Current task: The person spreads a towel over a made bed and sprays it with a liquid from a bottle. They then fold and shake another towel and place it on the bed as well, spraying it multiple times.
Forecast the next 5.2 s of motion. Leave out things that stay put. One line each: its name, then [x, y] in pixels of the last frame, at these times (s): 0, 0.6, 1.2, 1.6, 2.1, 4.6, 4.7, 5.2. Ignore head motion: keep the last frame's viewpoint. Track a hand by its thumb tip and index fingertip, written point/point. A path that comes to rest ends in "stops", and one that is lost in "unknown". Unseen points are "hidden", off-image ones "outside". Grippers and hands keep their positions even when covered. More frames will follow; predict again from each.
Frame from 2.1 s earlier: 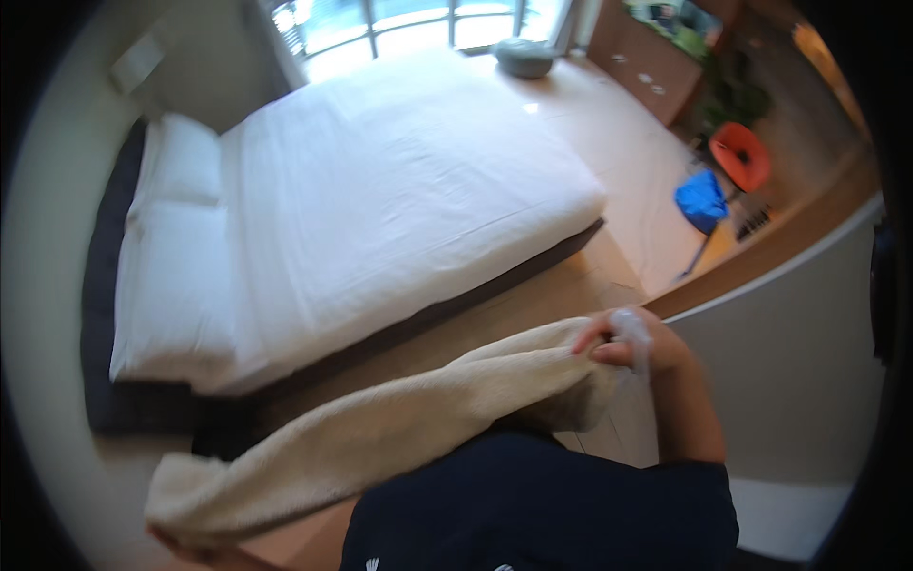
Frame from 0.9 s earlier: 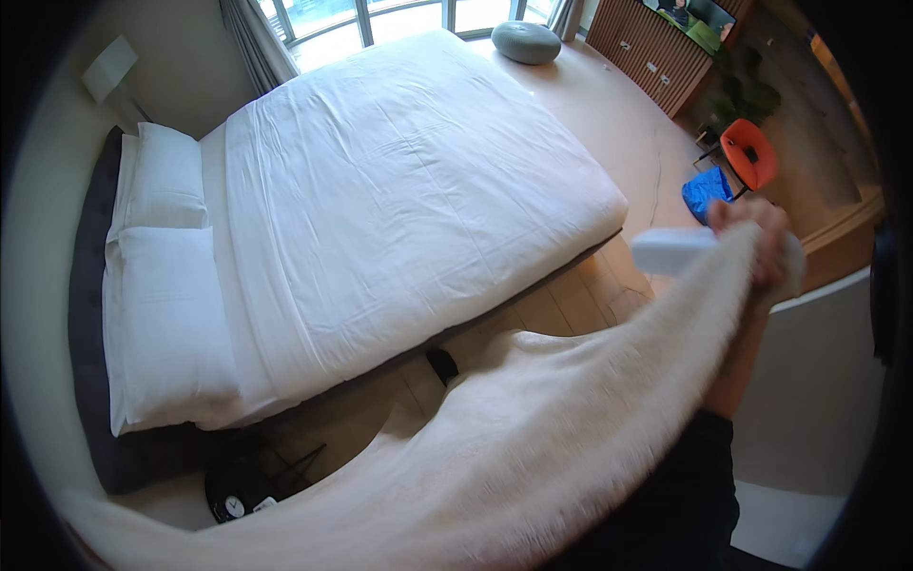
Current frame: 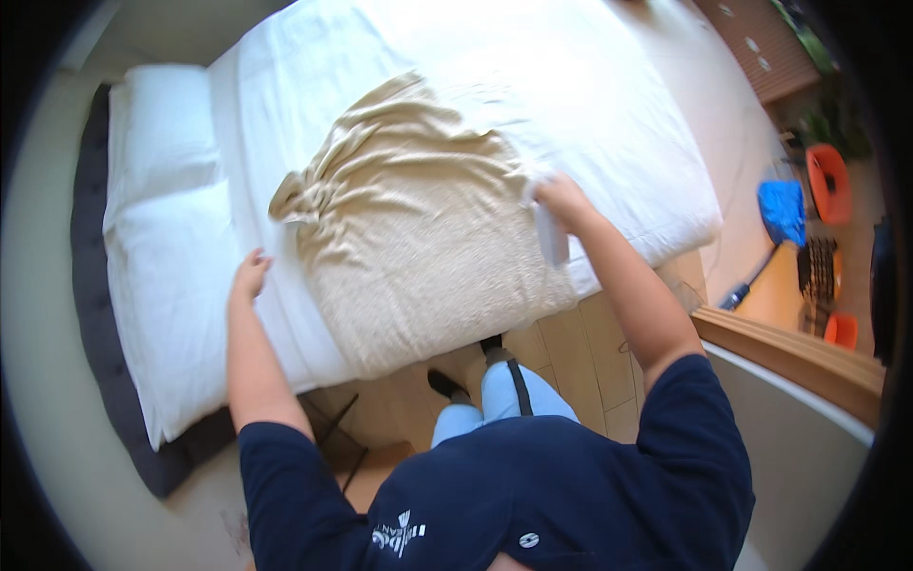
beige bath towel: [421, 228] [431, 231] [426, 242] [424, 266] [421, 260] [140, 218] [178, 192] [315, 188]
white spray bottle: [551, 228] [572, 329] [590, 348] [610, 398] [602, 413] outside outside [409, 38]
left hand: [270, 257]/[260, 249] [363, 355]/[341, 354] [331, 381]/[332, 376] [331, 417]/[336, 414] [319, 405]/[324, 404] unknown
right hand: [536, 189]/[533, 186] [576, 290]/[580, 288] [585, 310]/[585, 305] [596, 370]/[595, 364] [582, 387]/[582, 384] unknown

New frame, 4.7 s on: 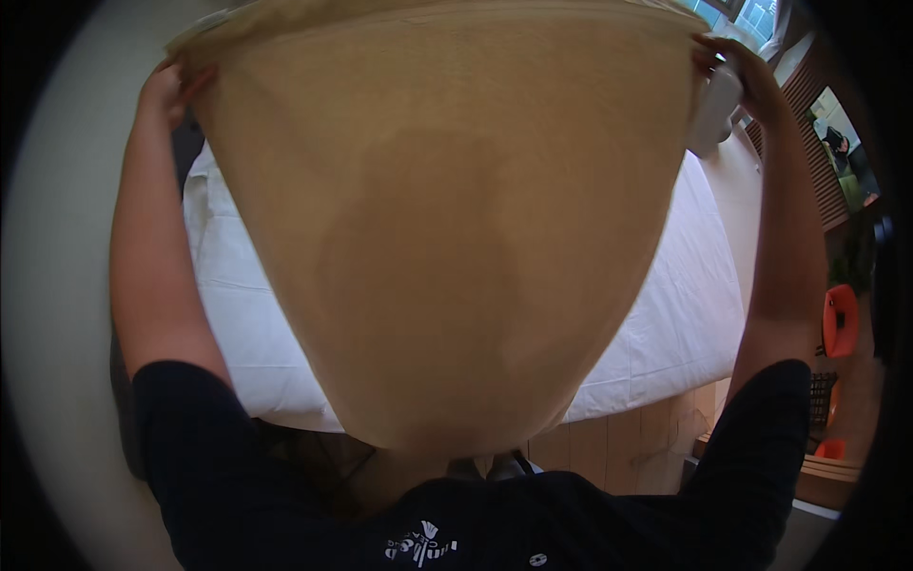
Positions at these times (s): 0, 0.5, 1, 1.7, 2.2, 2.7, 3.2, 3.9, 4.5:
beige bath towel: [445, 207] [455, 252] [465, 287] [465, 287] [464, 377] [463, 293] stops
white spray bottle: [716, 103] [577, 159] [584, 205] [583, 458] [589, 476] [596, 480] [638, 365] [642, 345] [598, 386]
left hand: [181, 58]/[188, 54] [319, 112]/[326, 103] [354, 196]/[326, 187] [353, 430]/[337, 426] [342, 427]/[340, 427] [350, 447]/[348, 447] [525, 416]/[522, 417] [634, 376]/[617, 356] [613, 396]/[599, 383]
right hand: [721, 45]/[702, 40] [566, 117]/[567, 119] [572, 179]/[575, 174] [566, 440]/[559, 433] [589, 454]/[581, 450] [586, 454]/[586, 451] [633, 328]/[623, 325] [634, 317]/[630, 316] [662, 255]/[662, 254]

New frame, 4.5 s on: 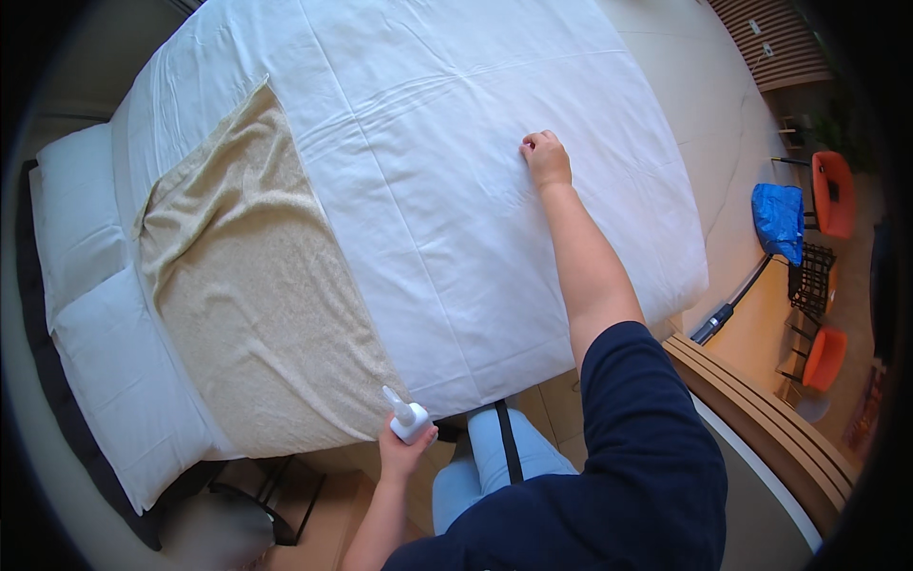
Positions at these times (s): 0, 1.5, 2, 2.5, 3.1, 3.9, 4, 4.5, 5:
beige bath towel: [257, 285] [286, 282] [301, 273] [283, 283] [283, 283] [311, 333] [329, 335] [273, 318] [273, 318]
white spray bottle: [408, 417] [441, 415] [441, 410] [449, 409] [456, 427] [472, 418] [474, 419] [479, 454] [477, 519]
left hand: [434, 429]/[412, 409] [452, 424]/[436, 405] [453, 421]/[435, 398] [460, 413]/[430, 395] [465, 438]/[440, 414] [481, 431]/[468, 404] [483, 433]/[471, 407] [490, 468]/[477, 446] [492, 527]/[474, 512]
right hand: [524, 146]/[527, 144] [270, 78]/[274, 74] [290, 50]/[291, 44] [268, 91]/[272, 79] [328, 59]/[323, 58] [392, 233]/[399, 200] [408, 276]/[424, 257] [428, 363]/[443, 359] [462, 417]/[463, 409]

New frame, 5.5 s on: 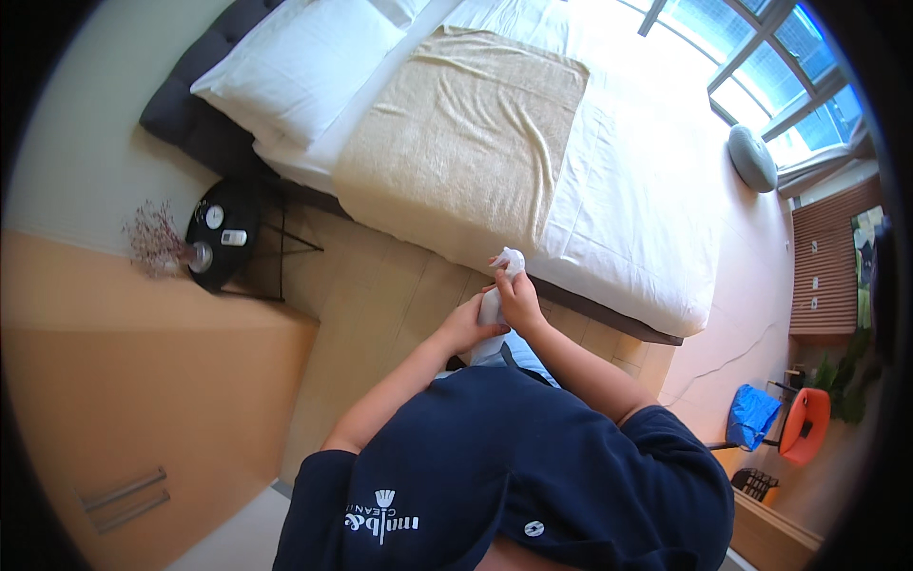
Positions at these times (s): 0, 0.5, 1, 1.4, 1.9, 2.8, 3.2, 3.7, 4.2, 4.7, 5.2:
white spray bottle: [495, 300] [532, 127] [470, 85] [445, 177] [544, 220] [519, 56] [493, 104] [500, 255] [559, 185] [606, 127] [608, 199]
left hand: [509, 327]/[496, 295] [382, 307]/[376, 297] [361, 324]/[358, 326] [366, 309]/[361, 306] [428, 273]/[485, 285] [439, 391]/[434, 392] [442, 384]/[440, 384] [487, 476]/[485, 476] [510, 473]/[510, 472] [544, 400]/[541, 397] [523, 379]/[520, 377]
right hand: [502, 270]/[503, 260] [546, 85]/[544, 99] [477, 45]/[478, 60] [429, 135]/[441, 142] [531, 176]/[540, 185] [511, 16]/[516, 26] [470, 62]/[478, 66] [454, 264]/[455, 250] [543, 196]/[550, 193] [601, 82]/[600, 93] [604, 199]/[601, 185]

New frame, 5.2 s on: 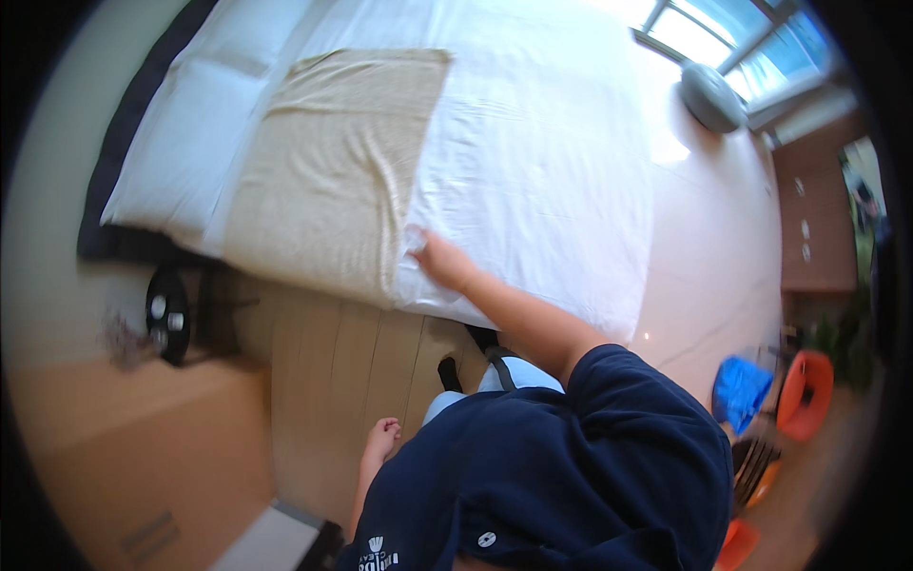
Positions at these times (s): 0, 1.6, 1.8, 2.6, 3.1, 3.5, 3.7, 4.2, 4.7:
white spray bottle: [419, 250] [689, 446] [717, 451] [811, 446] [793, 443] [775, 440] [788, 427] [793, 415] [798, 405]
beige terry towel: hidden hidden hidden [761, 400] [761, 400] [761, 400] [753, 394] [793, 403] [842, 402]
left hand: [396, 427]/[397, 424] [648, 308]/[642, 305] [714, 284]/[710, 283] [800, 443]/[800, 438] [787, 437]/[780, 440] [742, 378]/[740, 376] [734, 370]/[736, 362] [773, 393]/[765, 391] [824, 390]/[817, 395]
right hand: [407, 256]/[413, 233] [694, 437]/[702, 438] [722, 451]/[722, 456] [813, 455]/[810, 451] [795, 443]/[795, 443] [769, 444]/[767, 444] [785, 431]/[781, 431] [785, 407]/[782, 406] [812, 404]/[810, 406]

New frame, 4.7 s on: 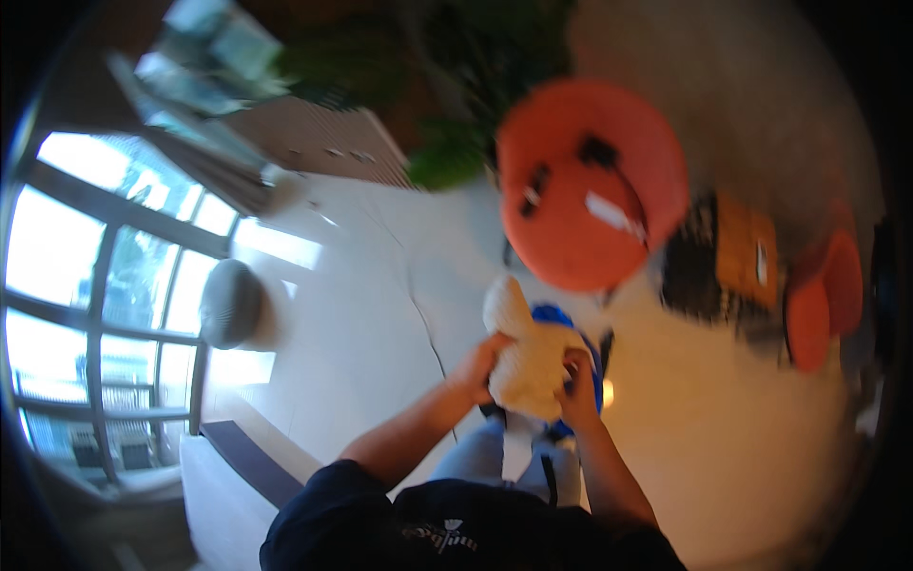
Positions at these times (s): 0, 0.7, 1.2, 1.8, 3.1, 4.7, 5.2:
beige terry towel: [531, 357] hidden hidden hidden outside outside outside
left hand: [514, 340]/[535, 340] outside unknown
right hand: [548, 381]/[564, 354] outside/[495, 506] outside outside outside/[327, 551] [295, 561]/[283, 543] [287, 470]/[274, 457]

